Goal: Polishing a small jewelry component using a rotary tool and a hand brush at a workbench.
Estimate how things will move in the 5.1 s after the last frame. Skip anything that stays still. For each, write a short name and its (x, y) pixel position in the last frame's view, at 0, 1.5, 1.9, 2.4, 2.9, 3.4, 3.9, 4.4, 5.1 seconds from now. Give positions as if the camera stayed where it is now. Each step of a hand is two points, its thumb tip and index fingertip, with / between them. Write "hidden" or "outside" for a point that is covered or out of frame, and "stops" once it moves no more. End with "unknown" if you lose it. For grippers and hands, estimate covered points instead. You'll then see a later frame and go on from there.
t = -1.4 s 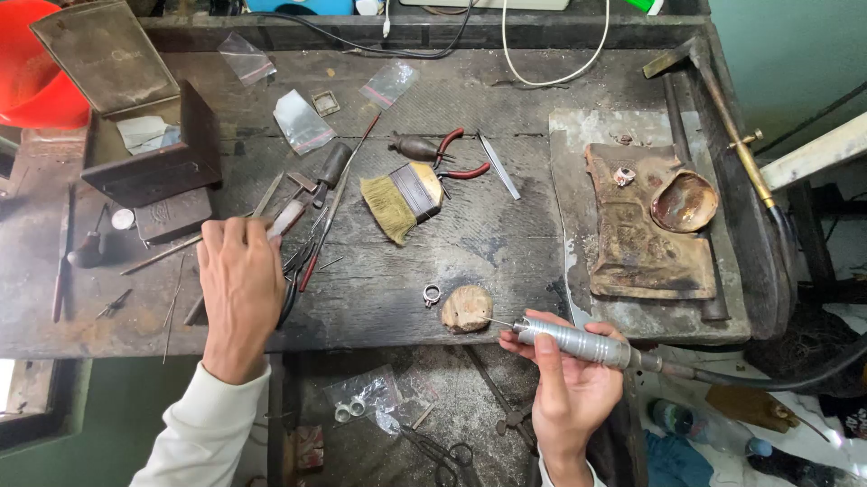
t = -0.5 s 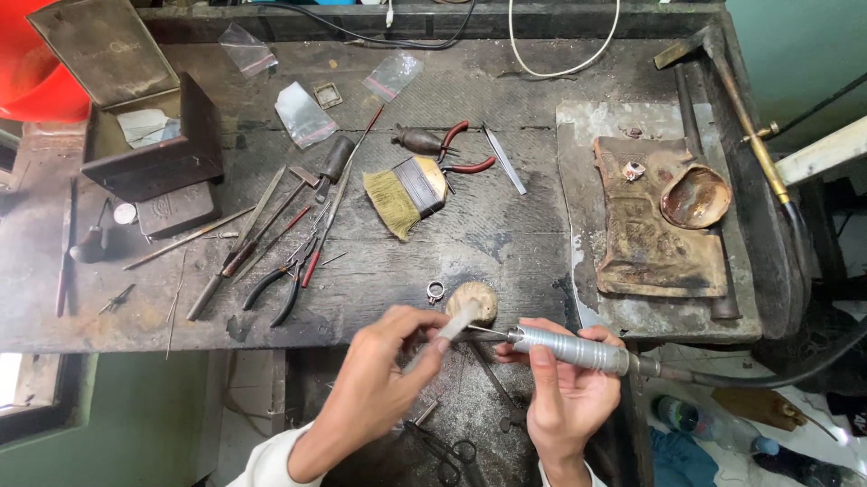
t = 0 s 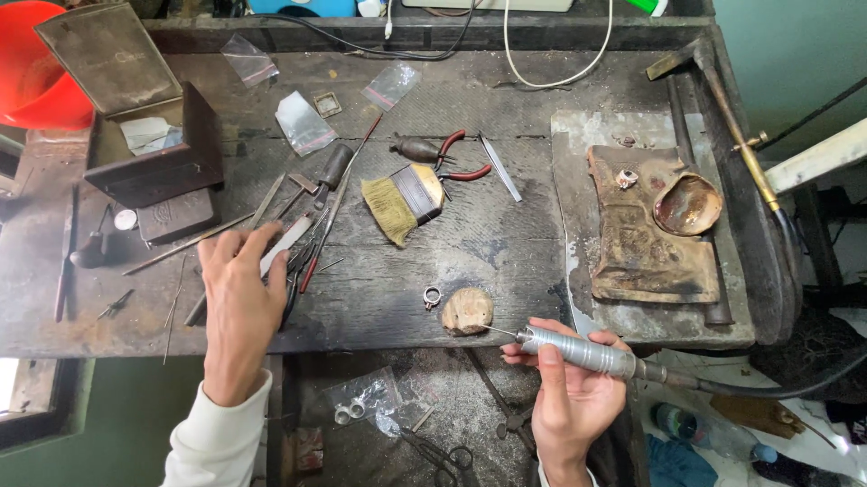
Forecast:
silver rotary tool handpiece: (583, 353) (583, 332) (560, 323) (555, 321) (556, 333) (561, 328) (562, 325) (598, 333) (589, 320)
silver ring: (431, 295) (478, 283) stops
left hand: (279, 250)/(276, 223) (471, 283)/(484, 275) (474, 287)/(466, 287) stops
right hand: (546, 349)/(588, 341) (567, 324)/(609, 323) (537, 309)/(589, 319) (532, 308)/(583, 320) (514, 308)/(534, 300) (515, 302)/(531, 296) (511, 300)/(526, 292) (556, 313)/(580, 302) (577, 315)/(592, 298)

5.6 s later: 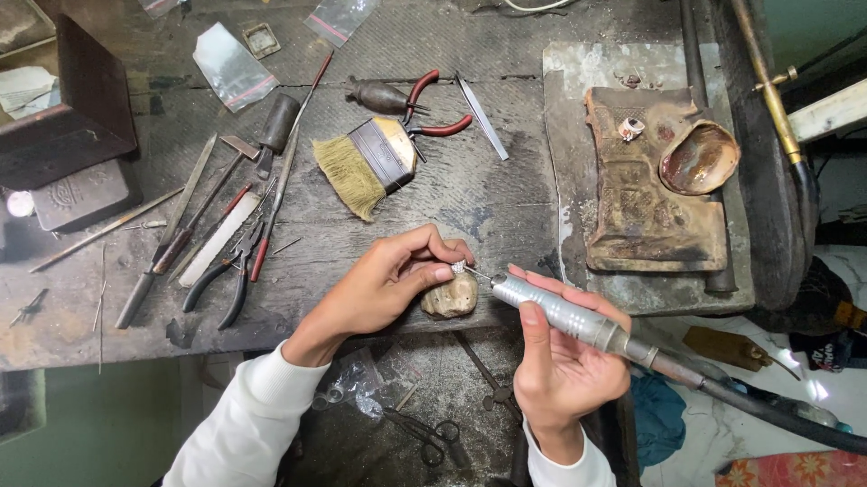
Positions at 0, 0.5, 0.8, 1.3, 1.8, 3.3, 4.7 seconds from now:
right hand: (527, 303)/(564, 295) (508, 291)/(544, 279) (508, 289)/(542, 276) (499, 288)/(531, 276) (497, 285)/(524, 275) (497, 291)/(525, 279) (480, 283)/(501, 267)

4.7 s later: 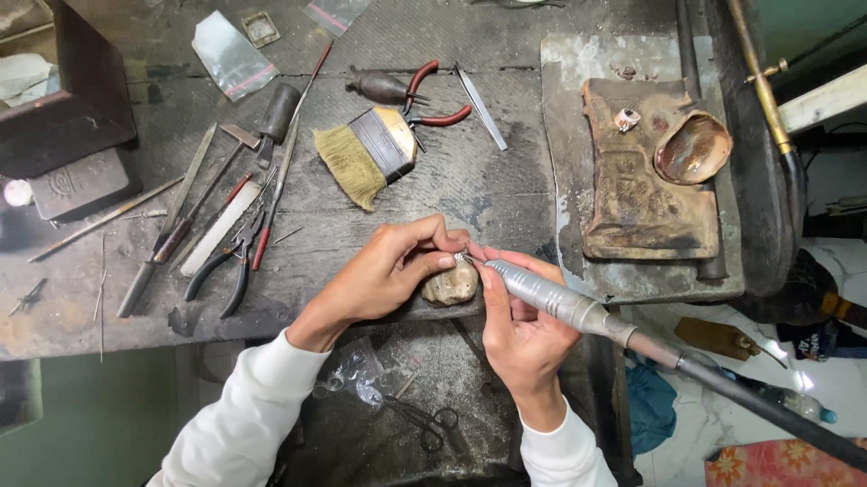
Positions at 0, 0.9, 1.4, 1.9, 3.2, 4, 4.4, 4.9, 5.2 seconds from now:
silver rotary tool handpiece: (547, 296) (639, 191) stops
silver ring: (459, 257) (434, 268) (371, 368) (363, 388) (405, 391) (403, 391) (397, 387) (404, 390) (408, 391)
wide brush with yellow top: (366, 154) (366, 154) (354, 156) (390, 207) (478, 171) (552, 264) (524, 320) (448, 405) (456, 397)
left hand: (458, 259)/(449, 262) (419, 268)/(431, 272) (379, 388)/(366, 368) (371, 403)/(363, 379) (406, 397)/(403, 388) (406, 396)/(407, 385) (402, 389)/(405, 381) (418, 401)/(407, 389) (416, 402)/(404, 391)
right hand: (481, 270)/(502, 254) (645, 213)/(629, 204) (364, 173)/(382, 137) (389, 218)/(422, 166) (515, 202)/(466, 172) (578, 293)/(547, 262) (551, 348)/(507, 327) (461, 418)/(472, 387) (473, 410)/(484, 379)

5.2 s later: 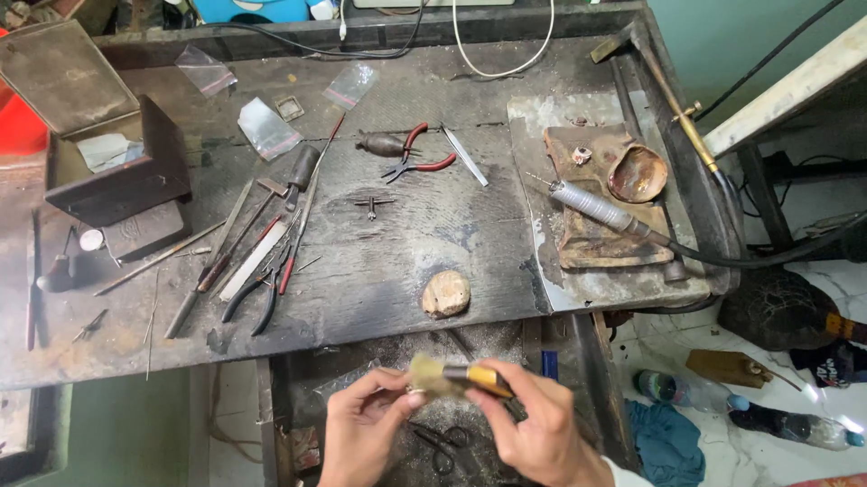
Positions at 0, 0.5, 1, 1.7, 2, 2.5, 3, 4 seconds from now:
silver ring: (415, 391) (451, 345) (421, 259) (425, 272) (429, 280) (431, 283) (435, 286) (425, 283)
wide brush with yellow top: (455, 380) (487, 223) (430, 178) (438, 177) stops
left hand: (423, 400)/(411, 391) (457, 354)/(453, 344) (425, 265)/(424, 252) (417, 280)/(418, 261) (421, 284)/(427, 263) (425, 289)/(429, 269) (428, 292)/(432, 273) (427, 288)/(421, 268)
right hand: (471, 394)/(478, 363) (498, 221)/(521, 180) (439, 180)/(450, 142) (436, 282)/(440, 266) (436, 290)/(440, 275) (437, 293)/(443, 278) (440, 295)/(445, 282) (493, 239)/(499, 226)

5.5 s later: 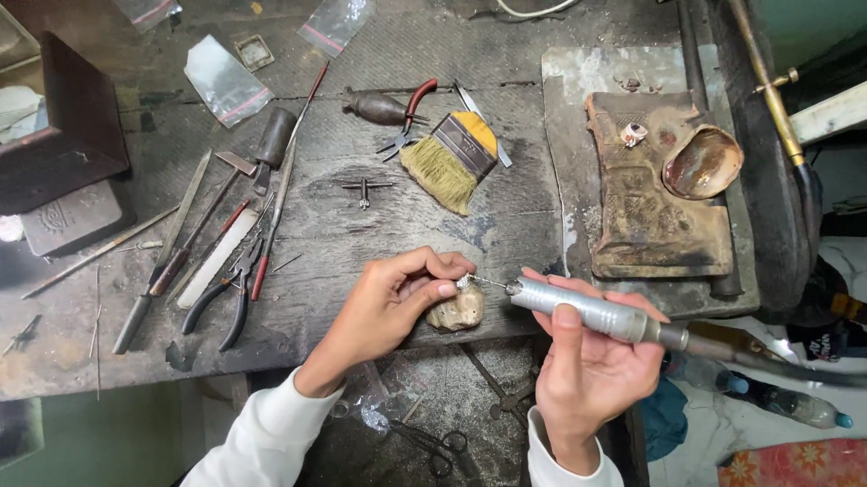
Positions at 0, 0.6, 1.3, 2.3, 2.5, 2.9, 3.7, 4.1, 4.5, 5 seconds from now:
silver rotary tool handpiece: (583, 310) (566, 317) (567, 324) (604, 327) (606, 328) (611, 331) (606, 329) (589, 325) (577, 327) (566, 332)
silver ring: (463, 281) (463, 284) (462, 286) (462, 281) (461, 279) (442, 264) (446, 272) (454, 277) stops
left hand: (453, 287)/(447, 292) (455, 286)/(444, 293) (456, 286)/(439, 293) (449, 281)/(454, 287) (452, 283)/(455, 274) (424, 262)/(439, 250) (436, 280)/(449, 258) (451, 293)/(457, 257) (449, 286)/(468, 272) (447, 285)/(460, 277)
right hand: (566, 306)/(615, 295) (534, 307)/(578, 302) (519, 306)/(554, 299) (589, 312)/(622, 307) (590, 312)/(623, 307) (598, 315)/(632, 307) (593, 316)/(630, 308) (570, 316)/(610, 306) (560, 321)/(594, 309) (552, 324)/(583, 316)

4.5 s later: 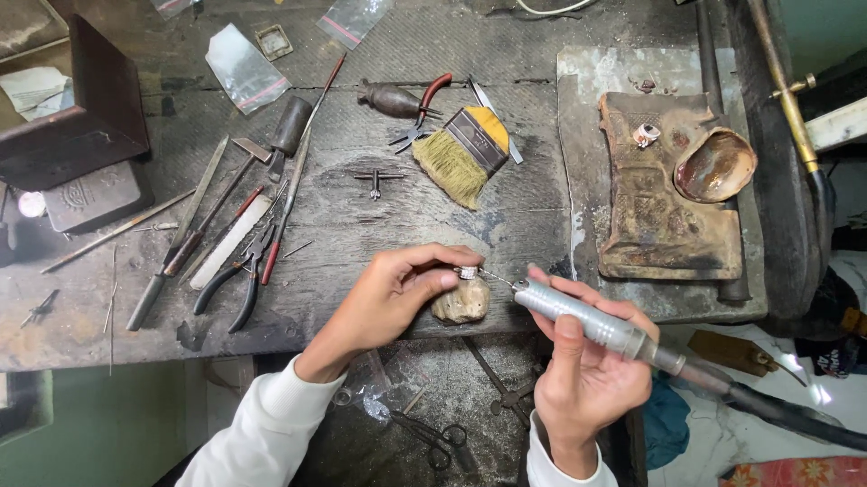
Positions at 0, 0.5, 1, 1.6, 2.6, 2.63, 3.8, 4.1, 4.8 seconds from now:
left hand: (457, 277)/(476, 265) (454, 276)/(468, 268) (455, 277)/(467, 272) (455, 277)/(457, 279) (460, 276)/(445, 284) (460, 276)/(445, 284) (459, 277)/(447, 283) (459, 276)/(453, 281) (458, 273)/(462, 275)
right hand: (566, 314)/(600, 305) (558, 317)/(589, 310) (556, 317)/(585, 311) (551, 313)/(583, 310) (534, 304)/(570, 296) (533, 304)/(570, 296) (530, 298)/(560, 288) (535, 303)/(568, 293) (591, 317)/(635, 299)

